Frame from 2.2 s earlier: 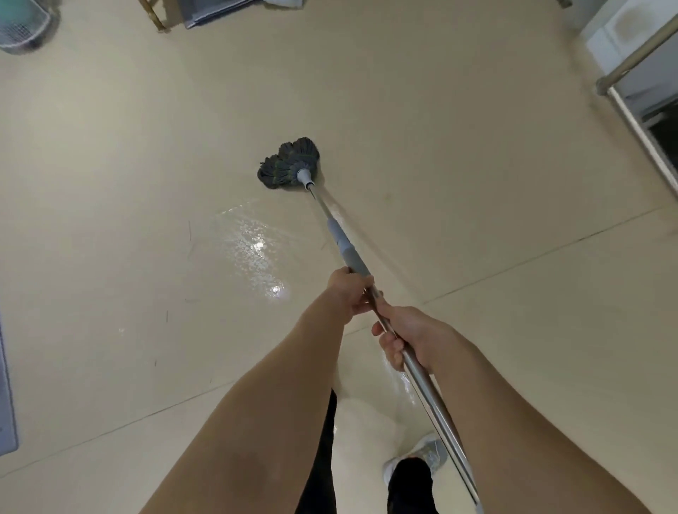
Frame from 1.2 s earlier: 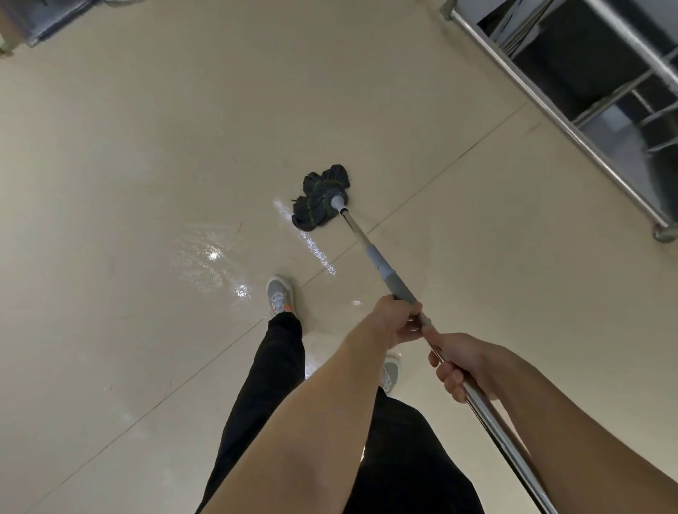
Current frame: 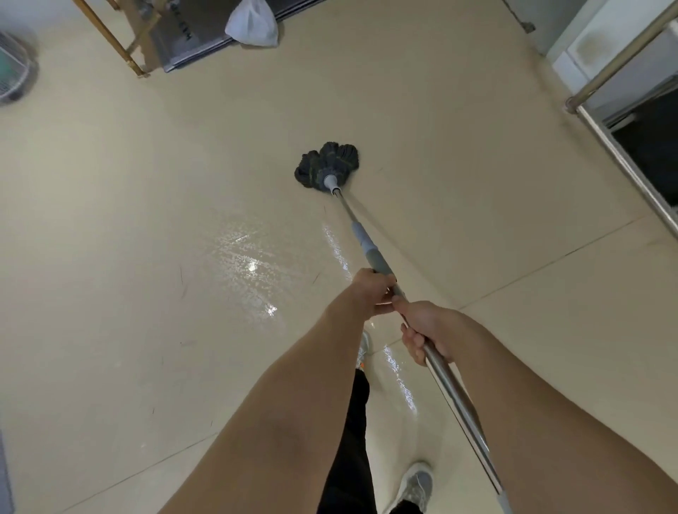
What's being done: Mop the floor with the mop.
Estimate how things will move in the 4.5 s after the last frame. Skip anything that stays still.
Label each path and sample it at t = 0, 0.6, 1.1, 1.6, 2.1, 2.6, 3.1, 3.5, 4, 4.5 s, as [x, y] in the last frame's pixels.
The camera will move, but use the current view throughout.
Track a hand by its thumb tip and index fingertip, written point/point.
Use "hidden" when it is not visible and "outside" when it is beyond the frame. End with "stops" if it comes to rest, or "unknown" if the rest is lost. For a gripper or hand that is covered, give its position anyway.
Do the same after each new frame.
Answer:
string mop with metal handle: [378, 262] outside [289, 338] [219, 233] [359, 325] outside [597, 475] outside outside [653, 457]
left hand: [393, 285]/[395, 285] outside [306, 351]/[311, 348] [240, 244]/[240, 240] [379, 338]/[355, 312] outside [595, 483]/[563, 451] outside outside [665, 461]/[636, 450]
right hand: [393, 300]/[407, 327] outside [318, 384]/[318, 409] [238, 256]/[242, 271] [387, 354]/[398, 396] outside outside outside outside outside

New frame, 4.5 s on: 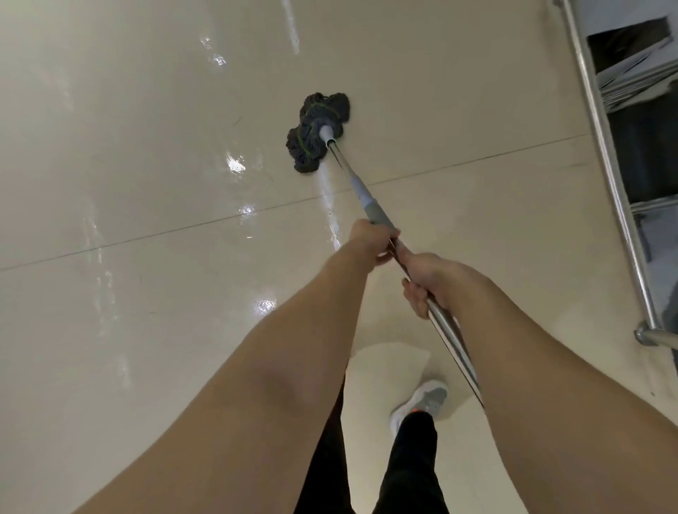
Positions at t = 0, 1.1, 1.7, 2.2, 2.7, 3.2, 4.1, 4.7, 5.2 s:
string mop with metal handle: [377, 216] outside [398, 383] [296, 349] outside outside [206, 463] outside outside
left hand: [400, 239]/[390, 237] outside [418, 395]/[409, 386] [319, 356]/[316, 351] outside outside [238, 466]/[241, 451] outside outside
right hand: [398, 237]/[404, 282] outside [416, 421]/[428, 475] [306, 385]/[312, 432] outside outside [225, 499]/outside outside outside

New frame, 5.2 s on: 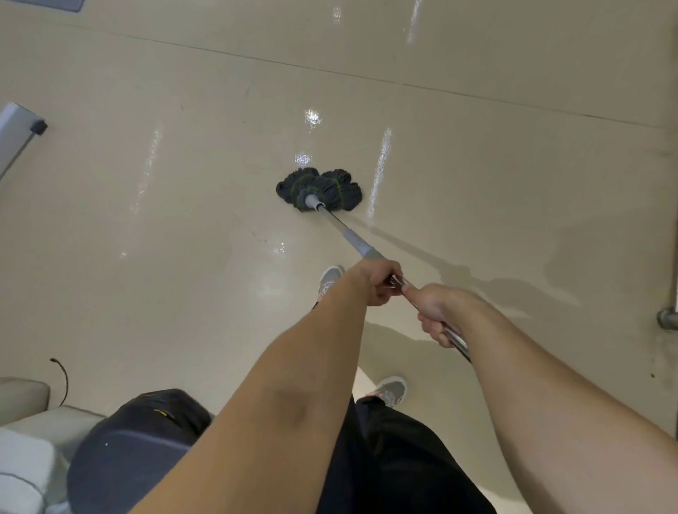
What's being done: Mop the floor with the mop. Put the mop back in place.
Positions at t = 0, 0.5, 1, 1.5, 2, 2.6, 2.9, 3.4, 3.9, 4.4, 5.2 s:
string mop with metal handle: [374, 258] [328, 151] [450, 262] [566, 328] [564, 109] [584, 151] [606, 293] [569, 321] [555, 194] [556, 139] outside
left hand: [399, 278]/[397, 277] [343, 172]/[341, 173] [459, 286]/[442, 272] [570, 358]/[545, 333] [563, 134]/[543, 127] [583, 187]/[570, 179] [614, 327]/[609, 319] [590, 350]/[588, 319] [550, 195]/[538, 197] [569, 152]/[559, 149] outside
right hand: [403, 287]/[424, 325] [350, 170]/[356, 191] [475, 300]/[471, 335] [590, 368]/[599, 421] [568, 128]/[571, 149] [603, 173]/[605, 209] [633, 333]/[665, 378] [636, 364]/[666, 410] [632, 149]/[603, 160] [611, 84]/[646, 72] unknown

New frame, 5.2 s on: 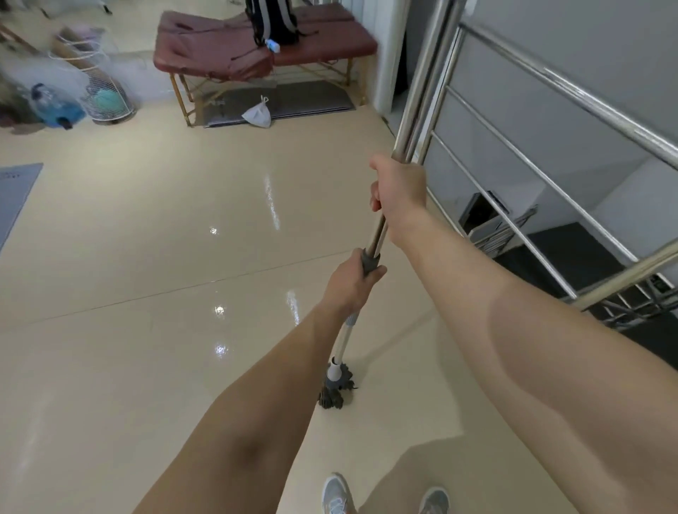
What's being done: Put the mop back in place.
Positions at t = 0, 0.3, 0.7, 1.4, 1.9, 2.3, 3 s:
string mop with metal handle: [370, 261] [492, 280] outside outside hidden hidden hidden
left hand: [385, 268]/[371, 268] [510, 298]/[485, 284] outside outside unknown
right hand: [370, 166]/[381, 176] [492, 224]/[496, 241] outside unknown

